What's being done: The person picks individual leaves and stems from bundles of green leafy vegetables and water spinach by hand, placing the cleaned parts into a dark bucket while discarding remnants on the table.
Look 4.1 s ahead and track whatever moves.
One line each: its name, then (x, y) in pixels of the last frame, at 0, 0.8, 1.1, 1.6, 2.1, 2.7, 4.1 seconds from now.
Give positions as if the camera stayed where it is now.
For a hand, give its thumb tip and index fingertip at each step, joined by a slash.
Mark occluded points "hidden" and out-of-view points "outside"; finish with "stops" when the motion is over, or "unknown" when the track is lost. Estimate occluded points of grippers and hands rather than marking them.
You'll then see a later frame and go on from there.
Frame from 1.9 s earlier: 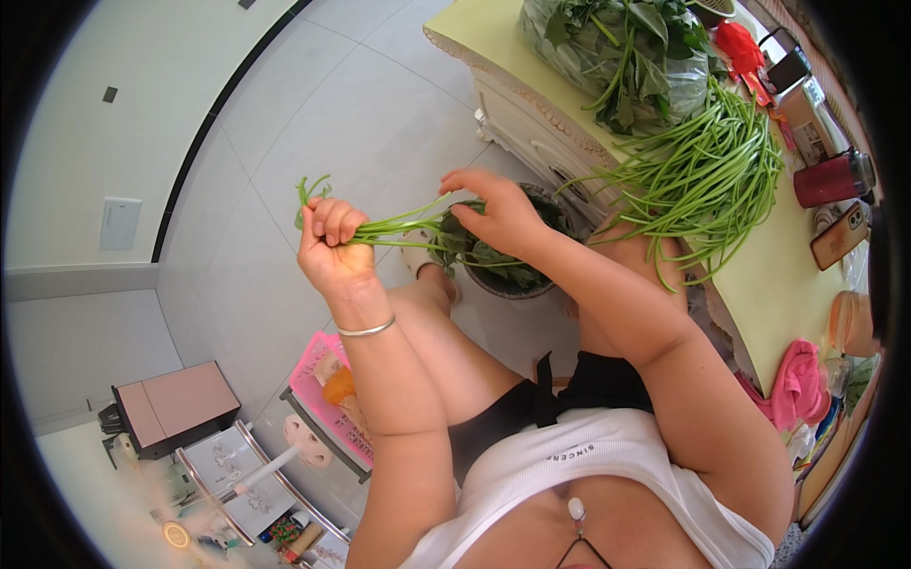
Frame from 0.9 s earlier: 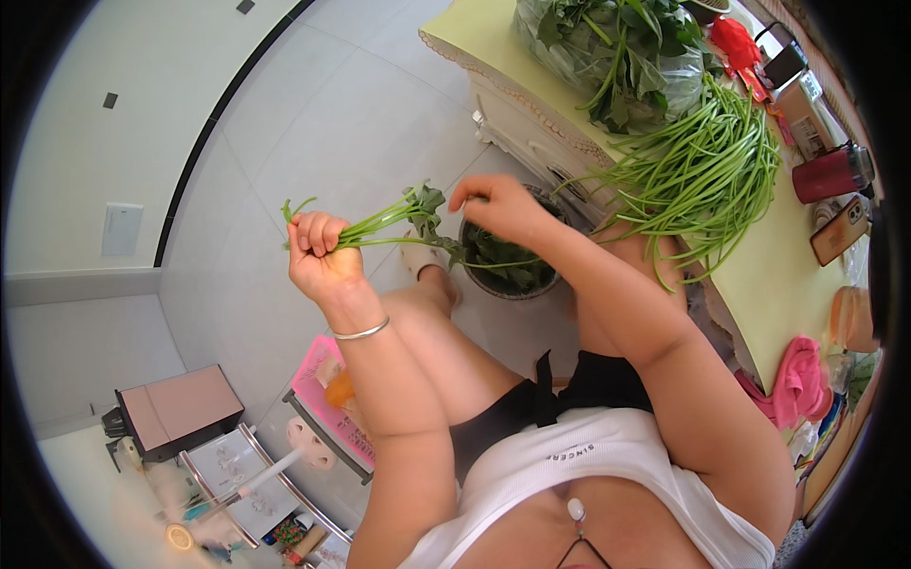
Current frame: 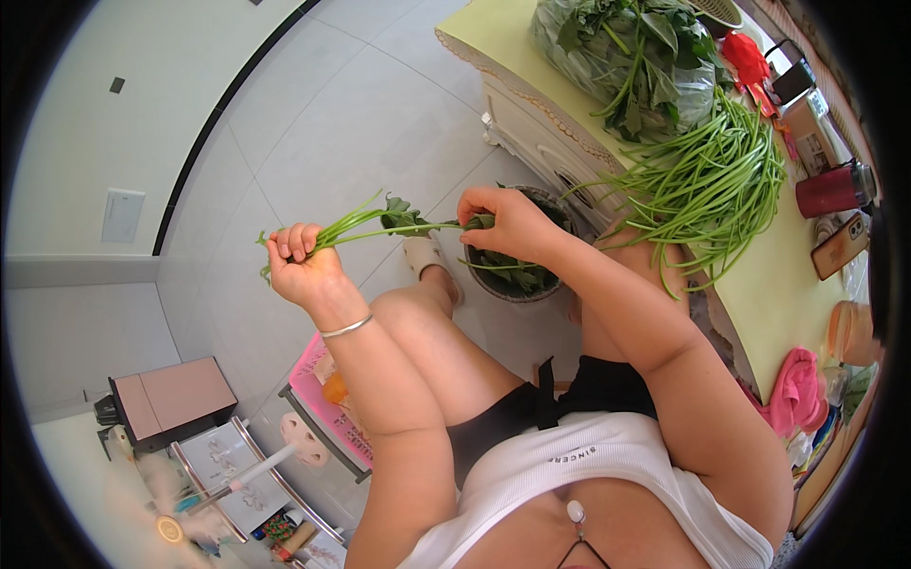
bunch of green leafy stems: (330, 235) (366, 219) (373, 207) (343, 237) (370, 233) (370, 225) (405, 218)
left hand: (268, 238)/(274, 241) (297, 210)/(305, 211) (296, 200)/(309, 201) (265, 227)/(273, 231) (300, 205)/(303, 210) (297, 206)/(304, 209) (321, 197)/(328, 200)
right hand: (469, 237)/(467, 219) (502, 184)/(498, 195) (500, 176)/(499, 182) (491, 227)/(501, 221) (464, 219)/(466, 205) (508, 162)/(504, 166) (487, 189)/(482, 192)

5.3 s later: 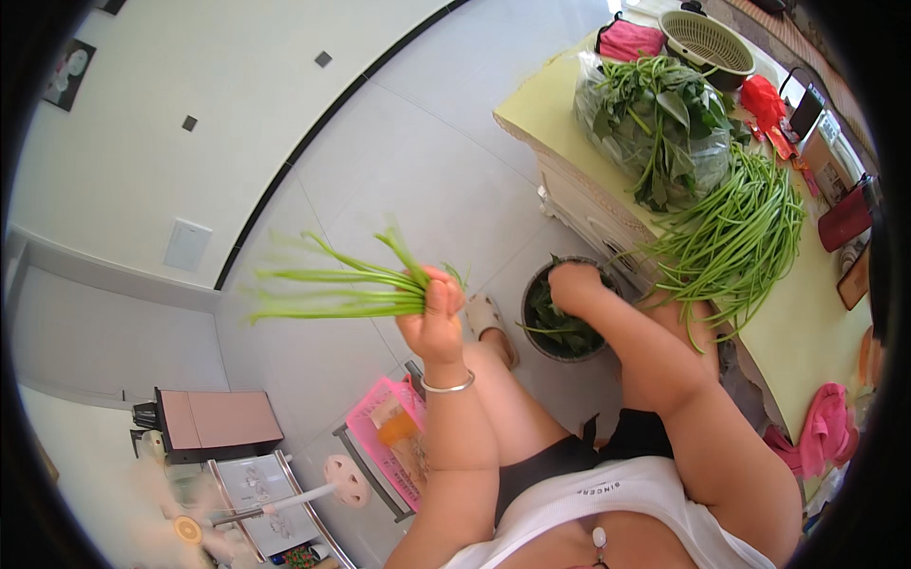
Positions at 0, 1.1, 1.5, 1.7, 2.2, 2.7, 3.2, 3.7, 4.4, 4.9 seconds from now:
bunch of green leafy stems: hidden hidden hidden hidden hidden (653, 87) (663, 79) (613, 74) (628, 76) (669, 102)
left hand: (430, 280)/(440, 280) (770, 180)/(766, 147) (607, 62)/(586, 72) (614, 65)/(589, 74) (605, 66)/(601, 67) (690, 99)/(655, 73) (667, 83)/(657, 70) (627, 65)/(599, 63) (650, 87)/(624, 74) (671, 134)/(672, 115)
right hand: (556, 287)/(560, 287) (516, 290)/(512, 286) (528, 299)/(531, 293) (529, 297)/(531, 292) (524, 298)/(526, 294) (525, 298)/(527, 294) (524, 296)/(525, 291) (521, 295)/(519, 293) (519, 295)/(523, 290) (510, 293)/(510, 287)

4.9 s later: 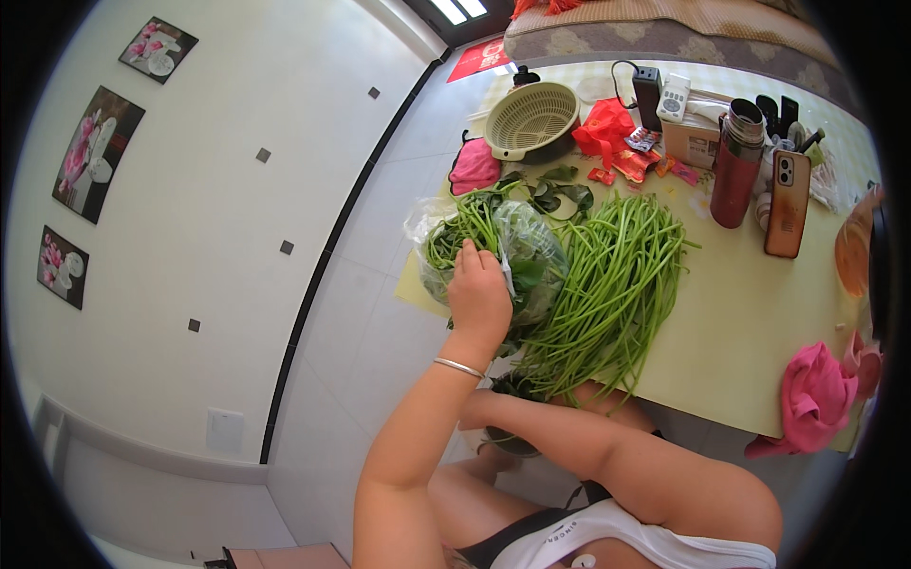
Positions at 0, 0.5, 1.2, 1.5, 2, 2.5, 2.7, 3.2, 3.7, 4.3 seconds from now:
bunch of green leafy stems: (477, 245) (399, 245) (385, 392) (436, 413) (441, 410) (450, 410) (447, 411) (449, 414) (457, 401) (428, 417)
left hand: (488, 271)/(483, 255) (404, 247)/(403, 242) (366, 386)/(381, 378) (439, 418)/(450, 412) (453, 413)/(463, 406) (464, 417)/(476, 413) (461, 418)/(476, 413) (442, 409)/(463, 403) (466, 405)/(476, 406) (414, 400)/(424, 403)
right hand: (460, 424)/(461, 418) (462, 424)/(470, 419) (434, 386)/(416, 377) (435, 389)/(417, 380) (437, 408)/(424, 400) (440, 368)/(424, 382) (436, 380)/(424, 390) (439, 400)/(438, 410) (443, 383)/(438, 391) (446, 400)/(456, 399)

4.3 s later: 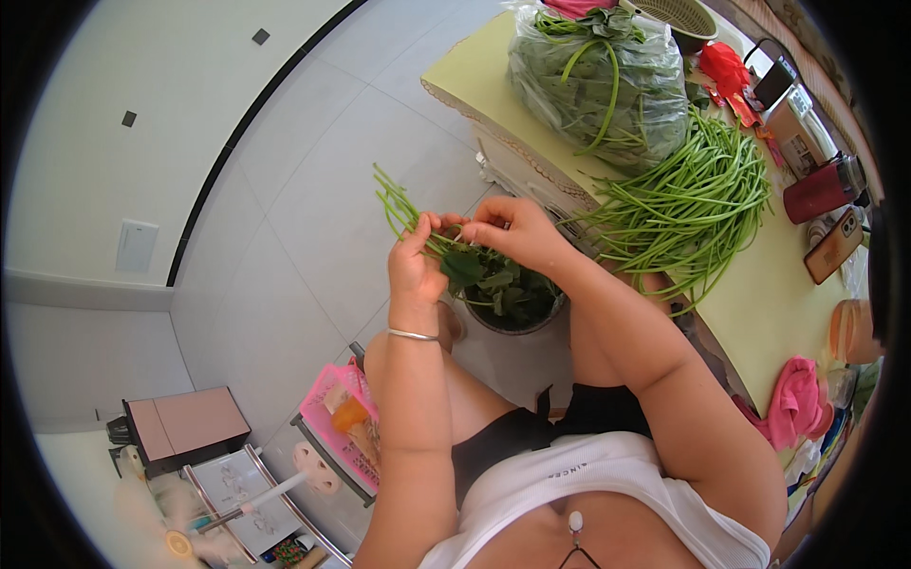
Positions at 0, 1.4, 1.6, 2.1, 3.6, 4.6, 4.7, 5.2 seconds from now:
bunch of green leafy stems: (434, 245) (410, 238) (415, 240) (357, 261) (425, 251) (420, 248) (407, 256) (402, 255)
left hand: (422, 214)/(436, 223) (398, 217)/(413, 218) (406, 217)/(420, 219) (341, 239)/(358, 237) (424, 218)/(430, 221) (409, 223)/(420, 235) (393, 229)/(405, 236) (370, 228)/(385, 232)
right hand: (474, 227)/(482, 232) (482, 216)/(480, 220) (477, 222)/(475, 225) (509, 274)/(510, 267) (478, 224)/(471, 220) (493, 201)/(489, 207) (482, 206)/(475, 206) (455, 264)/(454, 256)

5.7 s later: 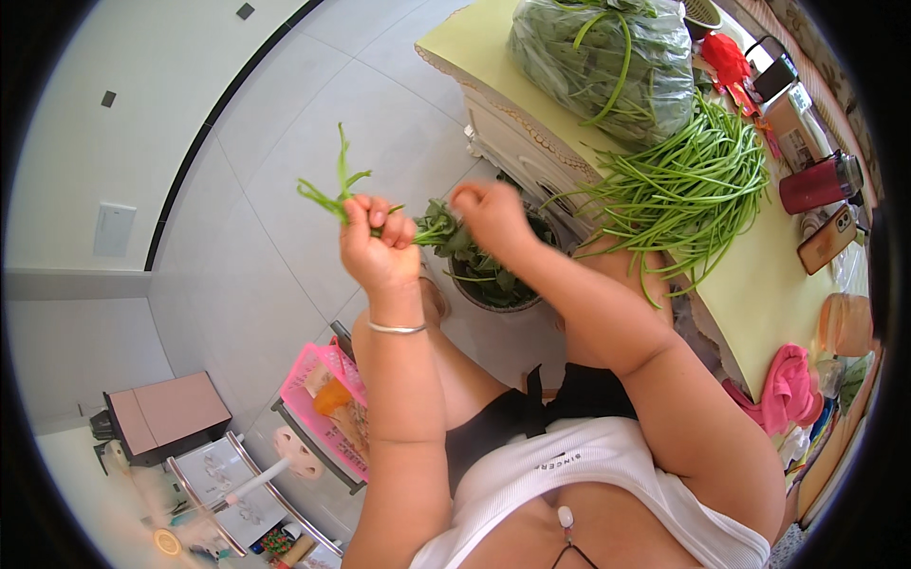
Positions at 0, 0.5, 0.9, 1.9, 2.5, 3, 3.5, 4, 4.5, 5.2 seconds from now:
bunch of green leafy stems: (382, 228) (377, 237) (380, 240) (389, 236) (385, 232) (398, 229) (363, 241) (371, 242) (358, 244) (372, 241)
left hand: (343, 202)/(361, 208) (326, 212)/(341, 216) (350, 210)/(367, 210) (356, 209)/(372, 213) (349, 205)/(368, 210) (368, 199)/(389, 205) (330, 212)/(341, 219) (338, 209)/(351, 218) (327, 215)/(338, 225) (340, 209)/(354, 219)
right hand: (464, 194)/(459, 198) (440, 239)/(439, 228) (457, 211)/(455, 204) (451, 206)/(452, 204) (427, 236)/(424, 237) (443, 236)/(448, 227) (476, 241)/(475, 239) (444, 237)/(438, 235) (460, 219)/(448, 221) (441, 231)/(444, 235)

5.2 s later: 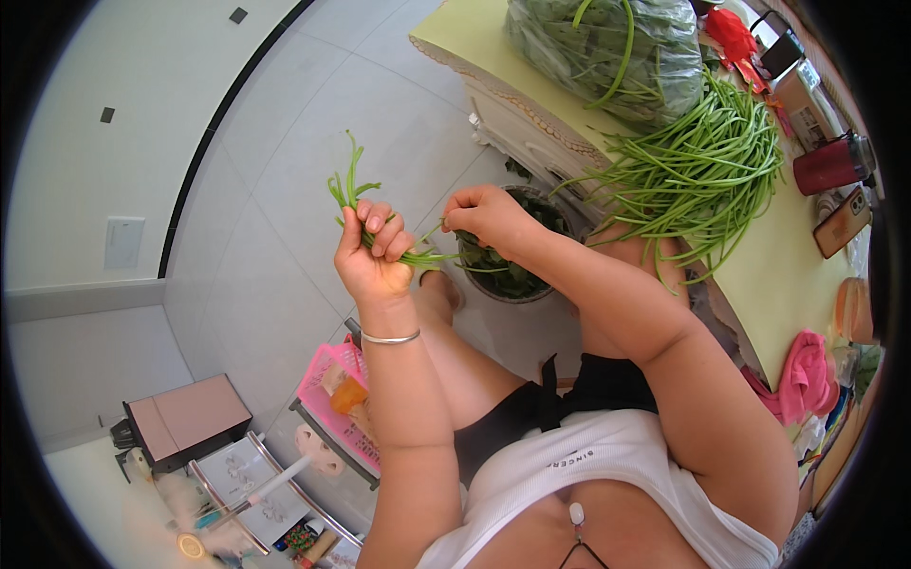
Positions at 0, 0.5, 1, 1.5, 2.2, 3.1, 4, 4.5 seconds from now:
bunch of green leafy stems: (377, 239) (361, 239) (339, 244) (404, 225) (547, 169) hidden hidden hidden
left hand: (342, 209)/(357, 219) (324, 216)/(337, 226) (307, 227)/(325, 230) (413, 226)/(419, 234) (570, 179)/(561, 180) (470, 95)/(468, 102) (454, 253)/(455, 252) (479, 191)/(493, 180)
right hand: (448, 224)/(451, 229) (490, 220)/(483, 215) (465, 224)/(466, 226) (470, 205)/(468, 217) (450, 257)/(442, 247) (480, 268)/(478, 262) (490, 295)/(475, 265) (479, 264)/(471, 238)

